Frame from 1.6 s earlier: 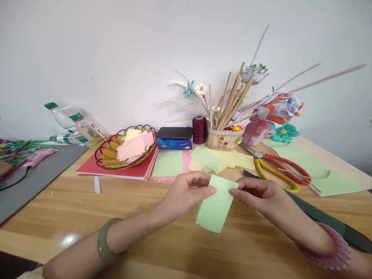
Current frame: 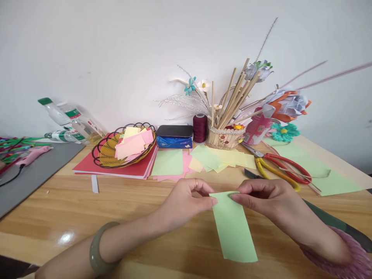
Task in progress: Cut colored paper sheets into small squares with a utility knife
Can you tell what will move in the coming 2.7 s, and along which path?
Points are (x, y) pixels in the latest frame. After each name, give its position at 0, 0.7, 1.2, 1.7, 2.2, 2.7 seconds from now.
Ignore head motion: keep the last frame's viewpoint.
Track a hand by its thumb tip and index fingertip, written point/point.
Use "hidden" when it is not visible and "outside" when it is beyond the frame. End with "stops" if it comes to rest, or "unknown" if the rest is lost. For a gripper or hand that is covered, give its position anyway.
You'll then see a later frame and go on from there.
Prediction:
folded light green paper: (233, 226) (227, 210) (225, 214) (208, 204) stops
dark green utility knife: (311, 208) (311, 208) (311, 208) (311, 208) (311, 208) (296, 204)
left hand: (221, 202)/(216, 199) (217, 187)/(208, 191) (219, 183)/(211, 187) (213, 181)/(210, 182) (218, 204)/(214, 197) (222, 226)/(215, 197)
right hand: (229, 200)/(237, 206) (224, 192)/(220, 196) (222, 199)/(224, 210) (253, 239)/(263, 258) (279, 210)/(281, 189) (276, 204)/(275, 186)

